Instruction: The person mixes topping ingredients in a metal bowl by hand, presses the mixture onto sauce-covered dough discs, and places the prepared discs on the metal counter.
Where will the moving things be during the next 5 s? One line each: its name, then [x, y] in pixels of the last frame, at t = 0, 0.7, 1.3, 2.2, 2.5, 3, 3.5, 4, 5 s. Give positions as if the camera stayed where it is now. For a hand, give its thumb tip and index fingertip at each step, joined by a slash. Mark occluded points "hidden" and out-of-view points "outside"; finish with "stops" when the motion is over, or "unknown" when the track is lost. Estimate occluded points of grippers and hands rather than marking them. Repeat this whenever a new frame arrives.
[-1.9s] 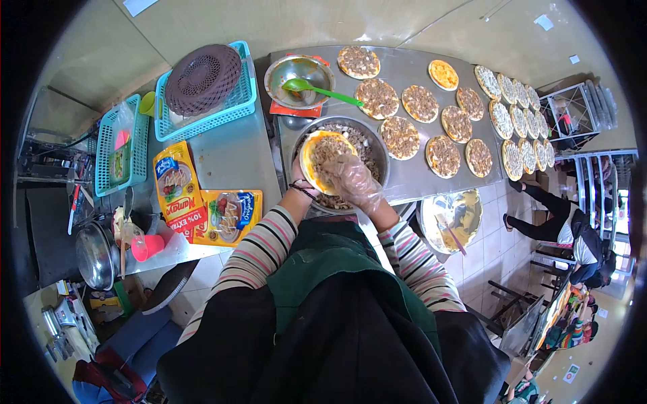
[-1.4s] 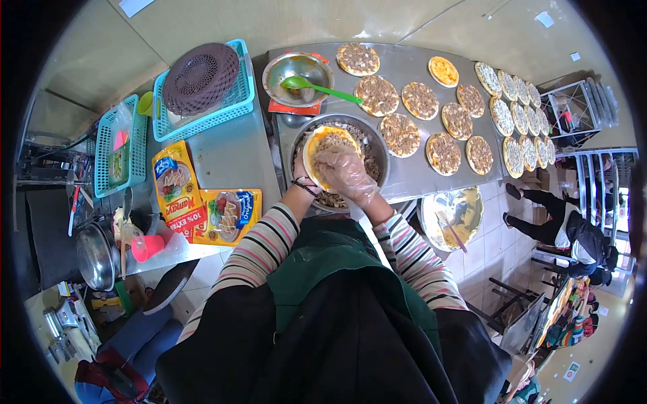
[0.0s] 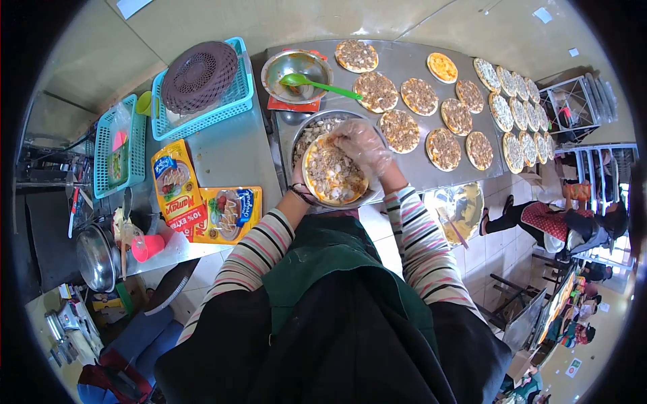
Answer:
sauced dough disc with topping: [335, 171] [325, 155] [321, 158] [309, 145] [309, 145] [296, 145] [321, 159] [314, 154] [422, 75]
left hand: [309, 151]/[330, 145] [296, 143]/[316, 135] [292, 145]/[312, 137] [278, 138]/[299, 125] [280, 136]/[301, 124] [263, 138]/[282, 126] [292, 144]/[314, 137] [284, 142]/[306, 133] [394, 60]/[414, 64]
right hand: [341, 142]/[338, 137] [348, 149]/[344, 145] [345, 137]/[341, 132] [340, 158]/[339, 153] [322, 163]/[321, 157] [347, 182]/[346, 181] [339, 126]/[335, 123] [343, 134]/[342, 129] [482, 152]/[473, 148]

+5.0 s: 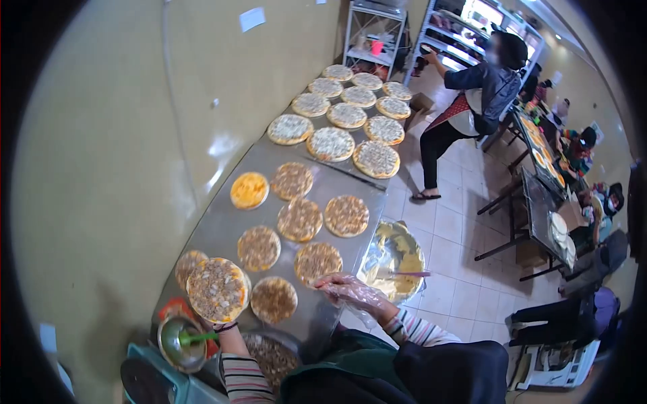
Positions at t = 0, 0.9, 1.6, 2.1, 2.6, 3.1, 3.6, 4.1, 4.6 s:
sauced dough disc with topping: [217, 290] [218, 239] stops
sauced dough disc: [249, 190] [249, 190] [249, 190] [249, 190] [238, 182] [230, 175] outside outside [258, 398]
left hand: [197, 287]/[210, 266] [202, 247]/[212, 241] [190, 236]/[200, 238] [234, 214]/[253, 208] [228, 195]/[230, 185] [210, 185]/[214, 168] outside/[144, 392] outside [241, 396]/[242, 384]
right hand: [325, 289]/[317, 288] [318, 272]/[309, 263] [341, 262]/[333, 256] [346, 249]/[338, 240] [350, 238]/[345, 231] [355, 249]/[357, 248] [279, 382]/[269, 376] [261, 387]/[252, 383] [247, 388]/[242, 382]

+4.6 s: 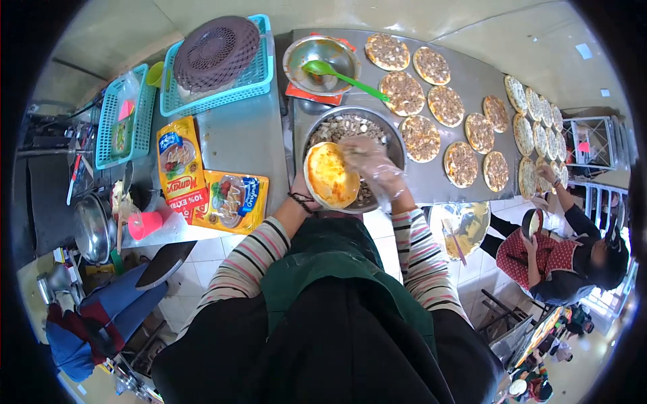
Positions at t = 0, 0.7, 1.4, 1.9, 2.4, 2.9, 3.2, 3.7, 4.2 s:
sauced dough disc: [332, 176] [341, 156] [337, 156] [343, 163] [337, 156] [343, 160] [340, 159] [347, 167] [339, 155]
left hand: [313, 157]/[331, 150] [322, 137]/[342, 128] [320, 139]/[338, 131] [324, 145]/[342, 140] [321, 138]/[340, 133] [324, 141]/[344, 137] [322, 142]/[343, 138] [325, 147]/[346, 144] [317, 140]/[340, 135]
right hand: [353, 156]/[348, 148] [348, 155]/[342, 141] [343, 158]/[341, 151] [343, 138]/[341, 132] [334, 153]/[331, 147] [339, 147]/[336, 142] [348, 146]/[347, 139] [355, 138]/[354, 133] [356, 161]/[353, 155]

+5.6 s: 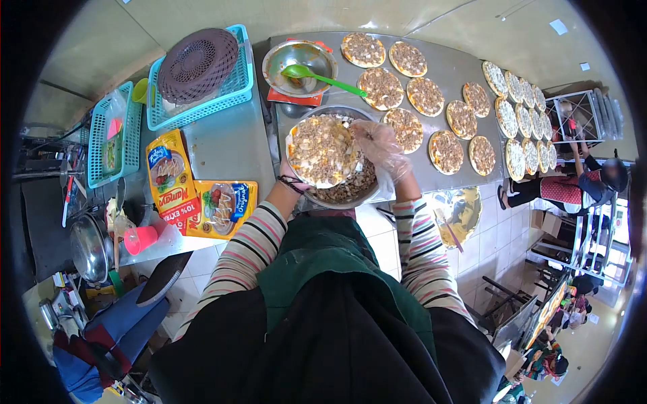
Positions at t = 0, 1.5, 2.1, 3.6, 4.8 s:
sauced dough disc: [322, 150] [439, 72] [447, 71] stops
metal bowl of topping mixture: [337, 157] [337, 157] [337, 157] [287, 163] [230, 169]
yellow mayonnaise pouch: [218, 208] [218, 208] [218, 208] [217, 214] [175, 172]
left hand: [291, 140]/[315, 133] [433, 56]/[442, 59] [444, 64]/[449, 65] [245, 227]/[239, 239] [166, 176]/[155, 180]
right hand: [355, 136]/[354, 133] [498, 207]/[493, 201] [503, 187]/[497, 182] [327, 194]/[322, 186] [325, 178]/[326, 176]

